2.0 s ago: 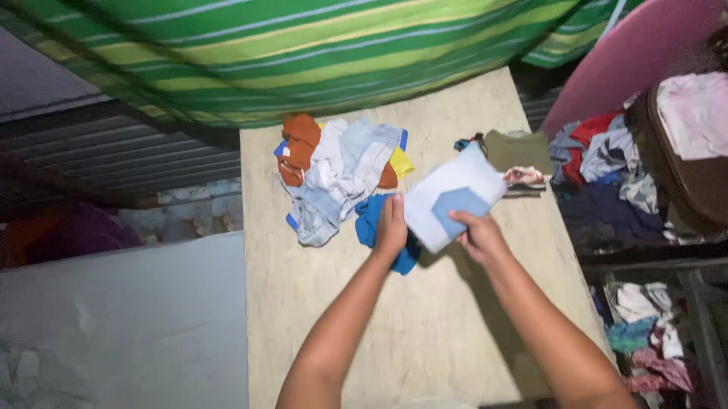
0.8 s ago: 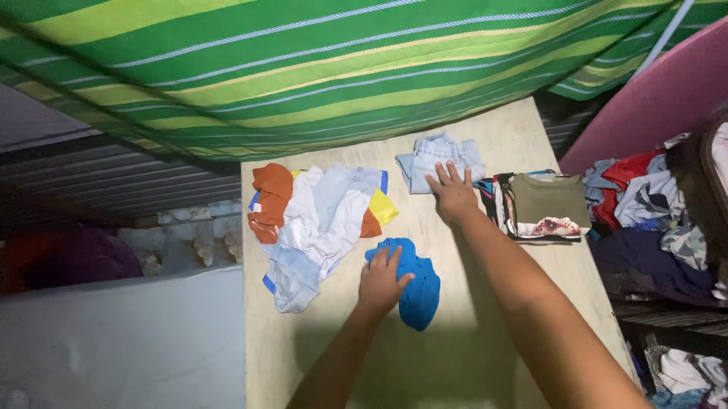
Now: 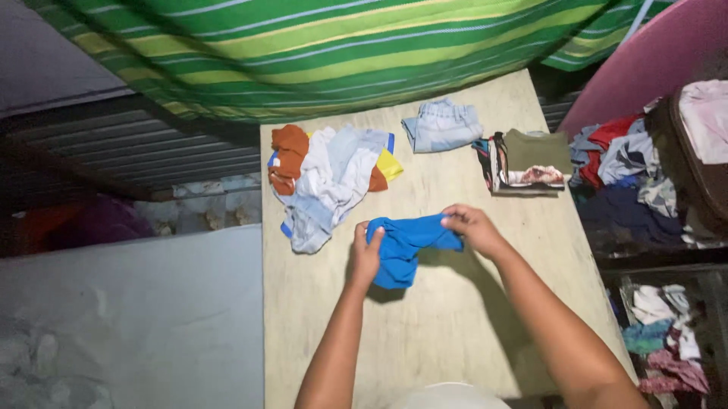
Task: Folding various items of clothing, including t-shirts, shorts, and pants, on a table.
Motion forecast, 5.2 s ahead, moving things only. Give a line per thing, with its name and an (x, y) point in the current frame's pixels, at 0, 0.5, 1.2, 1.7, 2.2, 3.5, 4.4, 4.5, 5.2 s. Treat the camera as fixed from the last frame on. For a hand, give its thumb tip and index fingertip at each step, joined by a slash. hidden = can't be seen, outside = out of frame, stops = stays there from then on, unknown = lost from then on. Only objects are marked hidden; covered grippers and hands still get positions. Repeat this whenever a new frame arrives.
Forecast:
blue tank top: (405, 242) (432, 275) (437, 330) (443, 298) (406, 260) (352, 314) (418, 275) (415, 274) (413, 267)
left hand: (381, 230)/(374, 226) (398, 259)/(379, 245) (443, 257)/(441, 252) (379, 246)/(375, 236) (297, 210)/(299, 207) (256, 201)/(266, 199) (315, 298)/(320, 285) (315, 300)/(322, 285) (316, 295)/(310, 281)
right hand: (443, 225)/(441, 220) (470, 223)/(463, 223) (446, 286)/(444, 265) (497, 253)/(496, 245) (552, 224)/(548, 208) (475, 352)/(466, 347) (500, 302)/(506, 303) (476, 294)/(482, 285) (431, 318)/(439, 287)

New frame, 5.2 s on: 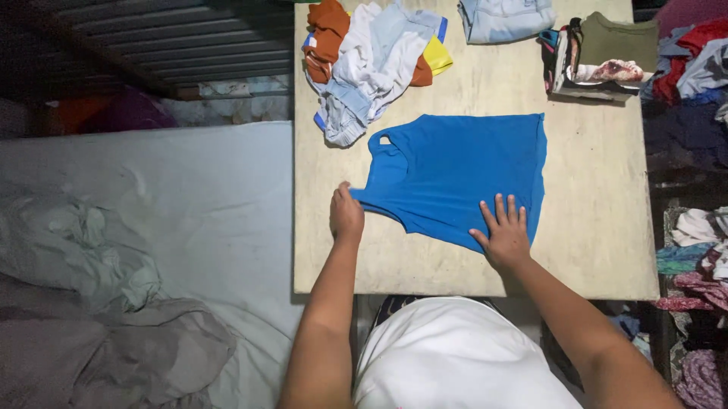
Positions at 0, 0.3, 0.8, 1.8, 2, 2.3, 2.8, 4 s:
blue tank top: (461, 176) (463, 181) (454, 194) (451, 177) (469, 108) (452, 159) (450, 192) (447, 198)
left hand: (352, 199)/(347, 186) (376, 207)/(366, 188) (364, 157)/(363, 151) (355, 138)/(351, 132) (338, 112)/(338, 100) (350, 186)/(352, 183) (350, 225)/(352, 220) (376, 190)/(359, 169)
right hand: (470, 231)/(483, 201) (492, 207)/(506, 190) (525, 171)/(551, 167) (556, 139)/(560, 118) (602, 105)/(610, 76) (546, 195)/(541, 173) (540, 235)/(531, 224) (478, 199)/(492, 175)

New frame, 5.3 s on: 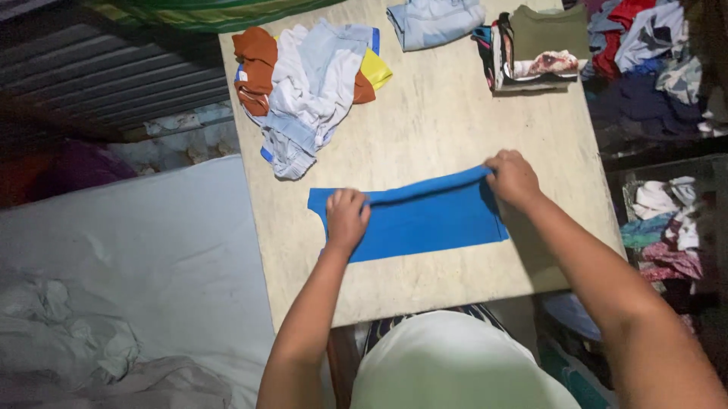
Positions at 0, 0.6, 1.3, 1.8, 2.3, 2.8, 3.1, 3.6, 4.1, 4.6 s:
blue tank top: (415, 216) (405, 222) (410, 216) (410, 216) (410, 220) (411, 221) (413, 218) (410, 215) (414, 213) (382, 218)
left hand: (367, 207)/(366, 200) (372, 242)/(374, 230) (369, 213)/(346, 193) (327, 204)/(314, 189) (322, 212)/(319, 193) (376, 235)/(377, 226) (385, 248)/(383, 239) (347, 216)/(337, 194) (411, 243)/(406, 221) (360, 207)/(382, 209)
right hand: (490, 176)/(486, 167) (486, 224)/(477, 207) (451, 204)/(475, 179) (473, 201)/(497, 181) (469, 241)/(464, 223) (485, 220)/(484, 213) (490, 227)/(488, 222) (459, 204)/(476, 177) (485, 200)/(497, 200) (398, 218)/(400, 207)

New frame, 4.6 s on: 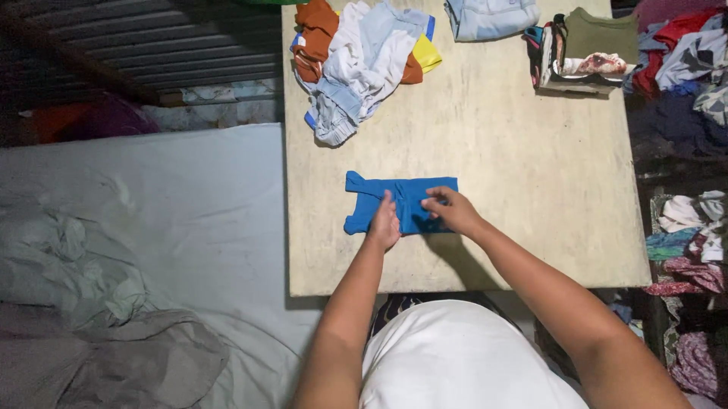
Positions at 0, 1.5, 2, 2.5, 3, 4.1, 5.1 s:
blue tank top: (407, 204) (419, 202) (419, 196) (419, 199) (493, 137) (630, 8) (641, 0)
left hand: (387, 191)/(406, 196) (400, 187)/(408, 186) (421, 197)/(425, 182) (410, 189)/(401, 175) (462, 153)/(467, 137) (570, 49)/(562, 47) (411, 78)/(390, 57)
right hand: (426, 203)/(429, 194) (424, 199)/(426, 179) (432, 202)/(443, 184) (431, 205)/(449, 192) (474, 183)/(474, 165) (613, 43)/(624, 31) (553, 52)/(579, 18)

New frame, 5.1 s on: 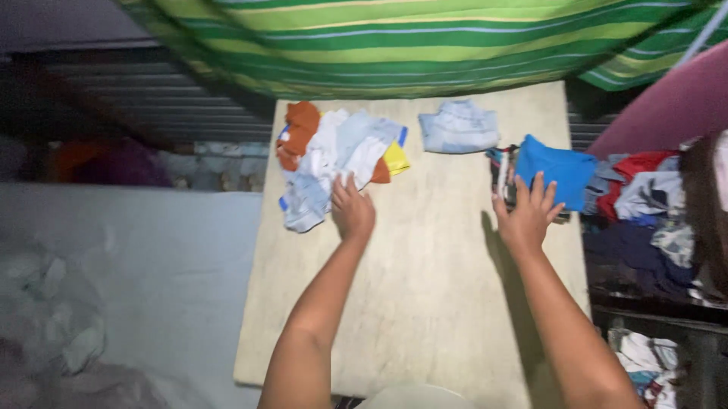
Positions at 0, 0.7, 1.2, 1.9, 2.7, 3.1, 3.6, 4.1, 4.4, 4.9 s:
light blue jeans with patches: (338, 159) (347, 156) (393, 245) (433, 260) (443, 251) (429, 255) (439, 218) (388, 210) (389, 219) (400, 237)
left hand: (367, 194)/(349, 173) (337, 197)/(342, 189) (365, 236)/(363, 233) (413, 367)/(421, 326) (387, 243)/(391, 232) (376, 218)/(377, 217) (399, 246)/(418, 249) (324, 188)/(335, 179) (314, 206)/(328, 201) (360, 232)/(376, 231)
right hand: (494, 200)/(519, 175) (353, 280)/(353, 255) (421, 241)/(421, 220) (426, 241)/(438, 225) (427, 252)/(432, 239) (414, 249)/(410, 239) (407, 232)/(406, 223) (466, 274)/(458, 254) (526, 252)/(534, 250) (431, 272)/(445, 251)

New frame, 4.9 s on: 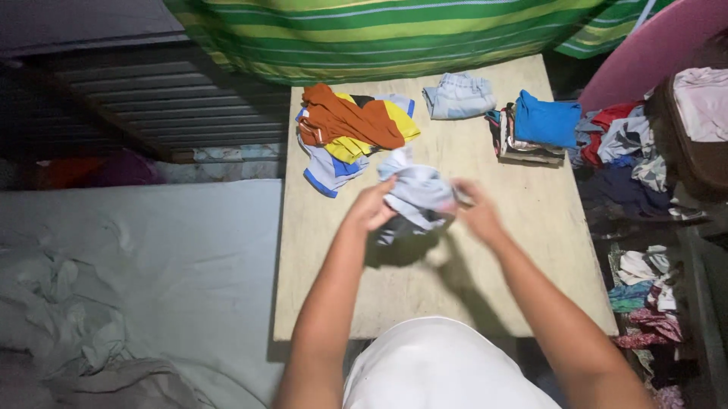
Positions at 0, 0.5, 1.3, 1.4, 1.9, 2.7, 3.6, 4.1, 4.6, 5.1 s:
light blue jeans with patches: (415, 198) (436, 203) (425, 195) (440, 183) (465, 211) (451, 209) (429, 174) (431, 208) (443, 214) (440, 198)
left hand: (394, 178)/(405, 178) (373, 168)/(403, 174) (434, 203)/(438, 205) (443, 208)/(446, 194) (470, 234)/(485, 212) (453, 215)/(466, 219) (325, 149)/(337, 148) (427, 177)/(436, 175) (424, 181)/(422, 164) (396, 170)/(376, 164)
right hand: (458, 202)/(466, 183) (483, 170)/(476, 177) (422, 197)/(418, 186) (428, 188)/(425, 176) (443, 171)/(426, 171) (419, 190)/(409, 184) (544, 169)/(558, 148) (445, 159)/(436, 150) (460, 180)/(474, 175) (498, 163)/(506, 156)

